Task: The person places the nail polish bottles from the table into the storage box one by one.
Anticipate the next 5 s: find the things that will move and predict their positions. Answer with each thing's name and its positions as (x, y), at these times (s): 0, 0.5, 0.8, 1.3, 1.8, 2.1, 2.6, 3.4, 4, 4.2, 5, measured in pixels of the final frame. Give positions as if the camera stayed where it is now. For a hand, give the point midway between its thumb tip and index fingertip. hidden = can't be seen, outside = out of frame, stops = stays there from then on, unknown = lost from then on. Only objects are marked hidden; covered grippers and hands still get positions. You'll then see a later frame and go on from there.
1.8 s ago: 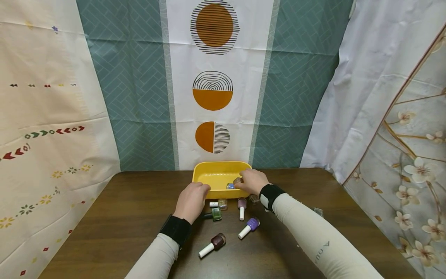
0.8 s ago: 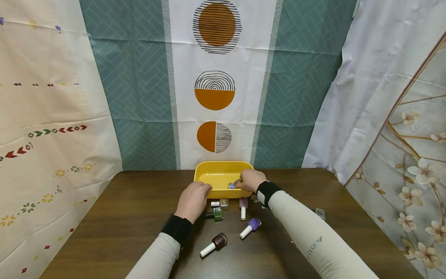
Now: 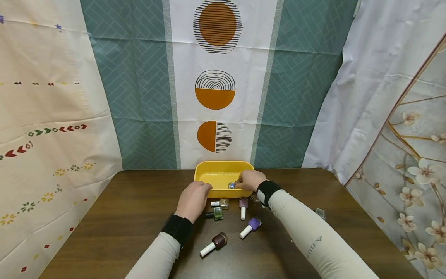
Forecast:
right hand: (238, 188) (236, 180) (236, 178) (244, 182) (253, 189) (259, 194) (273, 201) (294, 205) (305, 211) (306, 213) (312, 216)

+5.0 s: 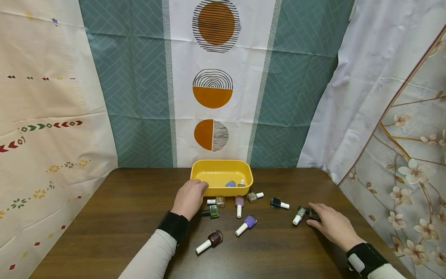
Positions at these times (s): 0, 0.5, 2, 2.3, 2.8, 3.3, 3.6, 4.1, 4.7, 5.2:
glitter nail polish bottle with black cap: (312, 213) (311, 212) (310, 210) (308, 209) (305, 208) (302, 206) (300, 205) (294, 201) (281, 195) (272, 193)
right hand: (307, 214) (308, 213) (309, 214) (307, 213) (305, 211) (302, 208) (300, 207) (294, 203) (282, 196) (273, 194)

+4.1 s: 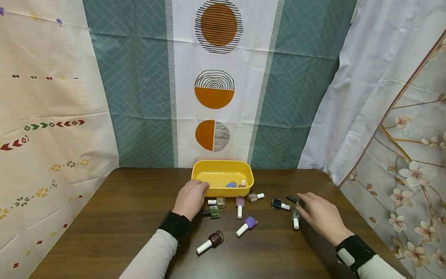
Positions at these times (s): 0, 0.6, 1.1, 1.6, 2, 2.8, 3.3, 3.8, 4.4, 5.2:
glitter nail polish bottle with black cap: (295, 201) (282, 196) (273, 193) (265, 189) (258, 184) (248, 179) (244, 179) (241, 177) (237, 176) (234, 177)
right hand: (295, 204) (283, 197) (274, 195) (265, 190) (257, 186) (247, 182) (243, 182) (240, 180) (236, 180) (234, 182)

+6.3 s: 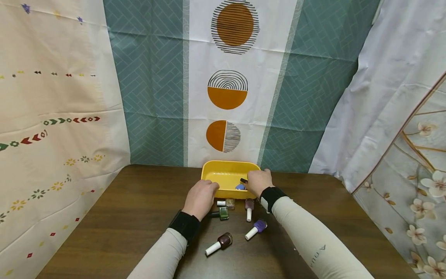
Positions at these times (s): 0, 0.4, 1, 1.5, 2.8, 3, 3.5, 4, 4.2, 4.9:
right hand: (246, 187) (245, 188) (245, 184) (258, 183) (285, 207) (288, 210) (295, 218) (297, 224) stops

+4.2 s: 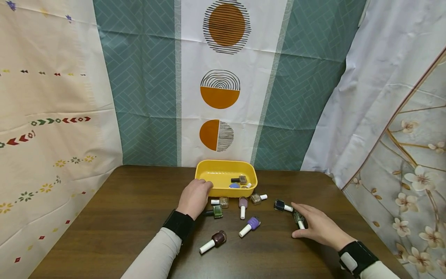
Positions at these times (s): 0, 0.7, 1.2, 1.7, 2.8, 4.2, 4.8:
green glitter nail polish bottle with white cap: (299, 219) (299, 220) (300, 220) (301, 220) (294, 215) (285, 211) (281, 208)
right hand: (290, 221) (291, 222) (292, 222) (292, 222) (286, 215) (277, 211) (274, 207)

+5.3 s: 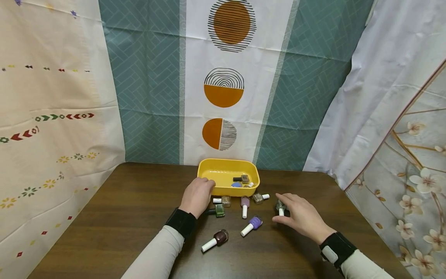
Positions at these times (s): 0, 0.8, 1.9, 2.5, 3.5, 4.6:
green glitter nail polish bottle with white cap: (281, 208) (268, 194) (251, 179) (246, 178) (243, 183) (241, 180)
right hand: (273, 208) (262, 194) (243, 179) (239, 178) (241, 186) (242, 180)

